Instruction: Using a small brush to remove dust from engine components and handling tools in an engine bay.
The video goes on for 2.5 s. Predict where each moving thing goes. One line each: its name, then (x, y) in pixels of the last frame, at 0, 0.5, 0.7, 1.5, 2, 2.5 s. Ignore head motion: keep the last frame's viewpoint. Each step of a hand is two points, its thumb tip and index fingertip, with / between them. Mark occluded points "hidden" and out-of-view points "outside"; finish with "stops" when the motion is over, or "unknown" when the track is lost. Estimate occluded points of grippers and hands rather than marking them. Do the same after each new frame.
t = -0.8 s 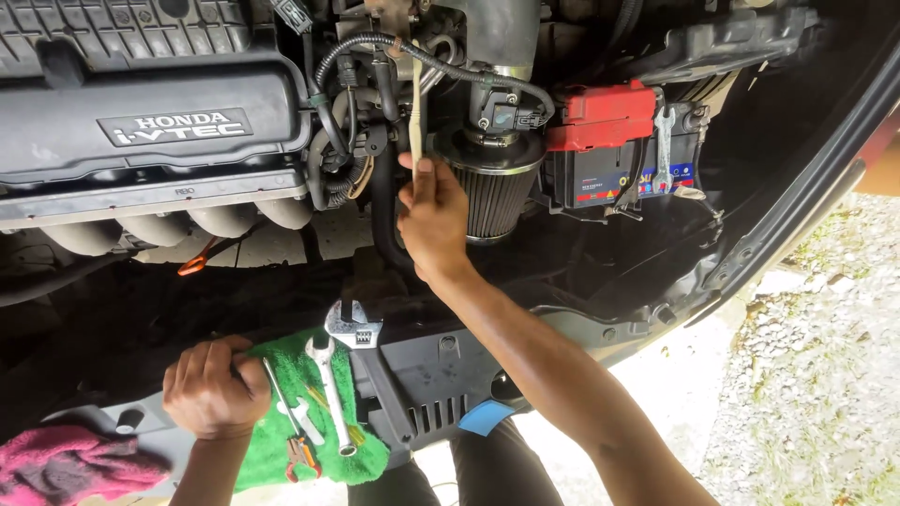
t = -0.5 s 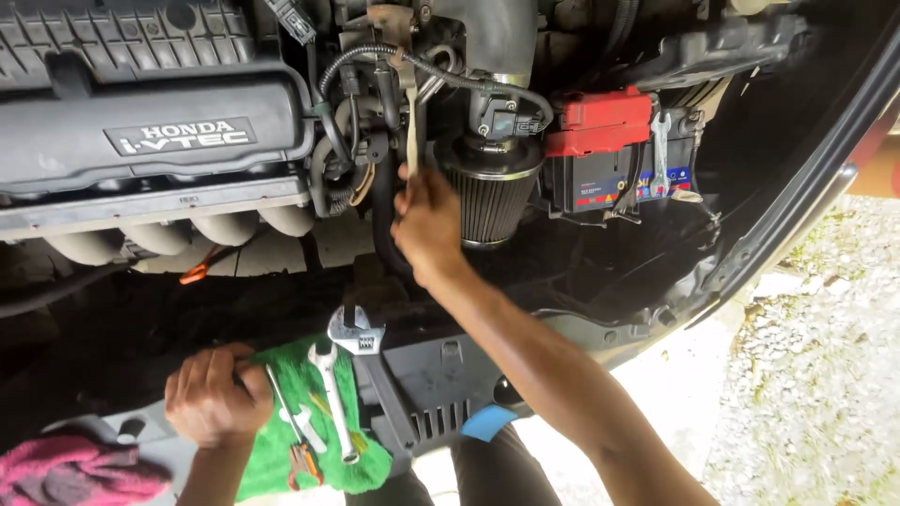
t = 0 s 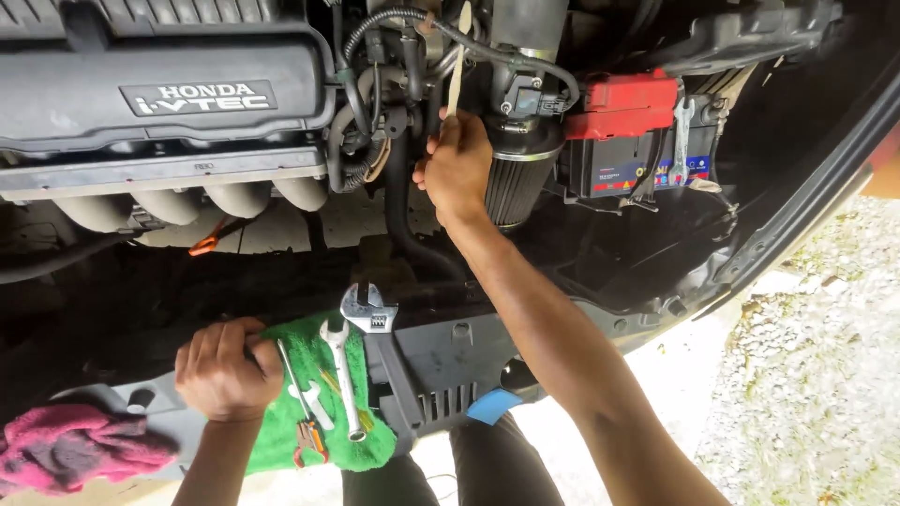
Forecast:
small cream-handled brush: (457, 74) (453, 117) (456, 103) (447, 104) (451, 93) (461, 104)
right hand: (456, 118)/(439, 116) (448, 158)/(424, 154) (447, 130)/(426, 122) (430, 131)/(418, 125) (440, 125)/(459, 99) (461, 131)/(457, 111)

